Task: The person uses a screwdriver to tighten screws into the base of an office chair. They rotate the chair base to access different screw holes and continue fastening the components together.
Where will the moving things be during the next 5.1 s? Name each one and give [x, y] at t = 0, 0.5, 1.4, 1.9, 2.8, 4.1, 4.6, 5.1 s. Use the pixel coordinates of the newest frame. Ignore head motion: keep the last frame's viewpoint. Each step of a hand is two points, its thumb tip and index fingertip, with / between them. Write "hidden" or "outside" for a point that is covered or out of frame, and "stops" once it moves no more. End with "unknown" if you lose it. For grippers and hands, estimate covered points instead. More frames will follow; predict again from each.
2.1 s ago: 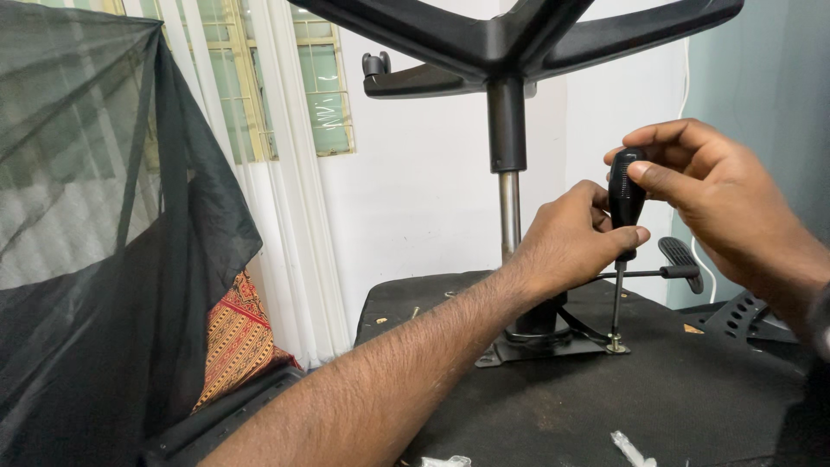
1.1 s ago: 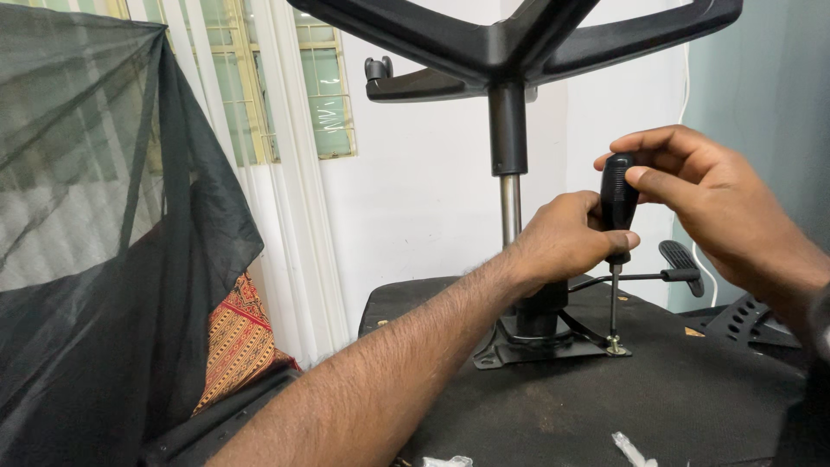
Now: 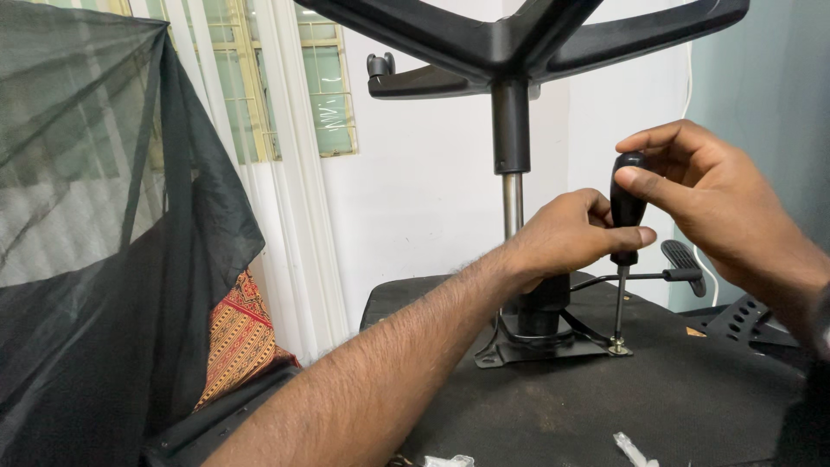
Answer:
left hand: [644, 239]/[613, 234] [642, 238]/[609, 227] [639, 223]/[617, 223] [635, 221]/[613, 223] [628, 214]/[620, 216] [628, 207]/[617, 222] [641, 223]/[616, 232] [625, 222]/[617, 224]

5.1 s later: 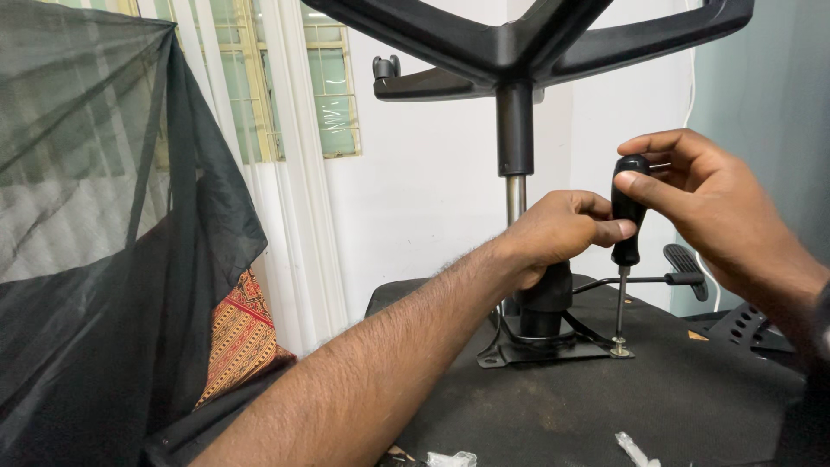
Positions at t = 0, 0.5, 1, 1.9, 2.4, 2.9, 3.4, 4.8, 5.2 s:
black-handled screwdriver: [626, 240] [627, 241] [626, 241] [620, 253] [621, 251] [661, 249] [669, 252] [676, 256] [680, 256]
brass screw with washer: [620, 346] [622, 347] [619, 347] [621, 346] [621, 346] [625, 352] hidden [632, 358] [644, 322]
left hand: [631, 226]/[622, 228] [630, 226]/[625, 226] [641, 222]/[624, 225] [630, 230]/[623, 229] [637, 232]/[618, 232] [623, 347]/[598, 326] [622, 349]/[614, 343] [625, 355]/[620, 352] [644, 334]/[642, 326]
right hand: [631, 186]/[628, 161] [644, 178]/[626, 156] [640, 185]/[630, 161] [643, 183]/[625, 168] [624, 199]/[615, 177] [680, 194]/[676, 169] [686, 195]/[683, 173] [700, 197]/[701, 177] [662, 225]/[658, 214]

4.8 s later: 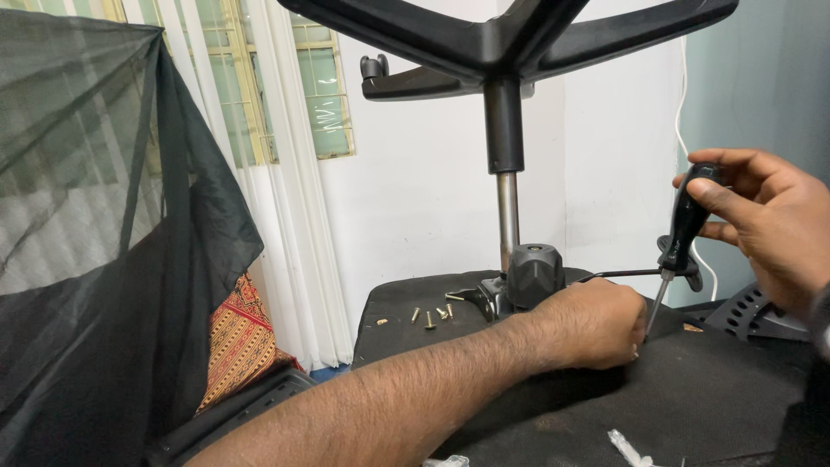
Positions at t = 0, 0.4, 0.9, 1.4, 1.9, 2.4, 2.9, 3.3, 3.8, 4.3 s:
black-handled screwdriver: [678, 246] [683, 247] [685, 248] [680, 245] [677, 250] [674, 253] [662, 258] [657, 260] stops
brass screw with washer: [635, 352] [646, 315] [621, 234] [617, 245] [618, 251] [608, 261] [601, 263] [569, 261] hidden hidden
left hand: [627, 348]/[622, 345] [647, 327]/[644, 319] [612, 245]/[613, 238] [608, 252]/[606, 246] [603, 253]/[599, 252] [599, 267]/[595, 264] [597, 266]/[609, 278] [554, 263]/[575, 256] [428, 273]/[431, 273] [431, 310]/[428, 310]
right hand: [703, 186]/[703, 165] [663, 216]/[659, 204] [632, 238]/[626, 254] [625, 228]/[622, 232] [625, 237]/[618, 239] [616, 252]/[615, 258] [608, 268]/[602, 259] [600, 273]/[603, 268] [595, 268]/[601, 263] [593, 263]/[601, 260]

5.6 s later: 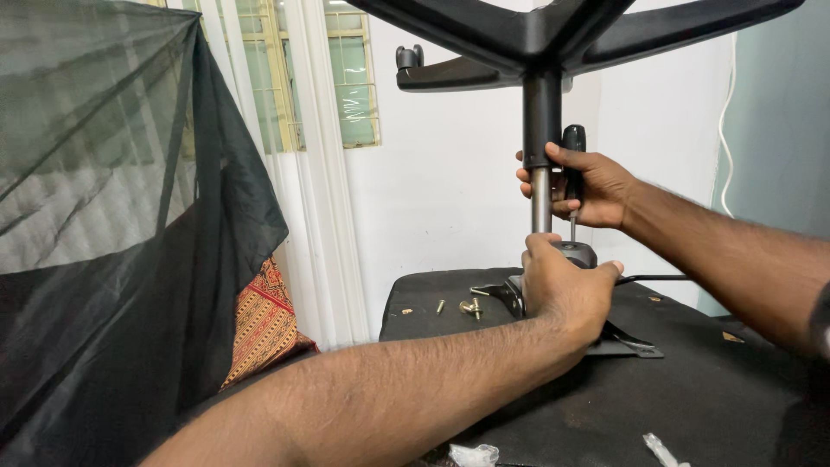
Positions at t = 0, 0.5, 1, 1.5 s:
black-handled screwdriver: [573, 188] [574, 182] [585, 175] [604, 169]
black office chair: [560, 291] [560, 287] [543, 285] [552, 290]
left hand: [618, 272]/[553, 245] [609, 270]/[561, 244] [558, 260]/[550, 240] [562, 269]/[513, 255]
right hand: [549, 146]/[525, 159] [546, 140]/[543, 160] [545, 138]/[548, 153] [570, 137]/[558, 150]

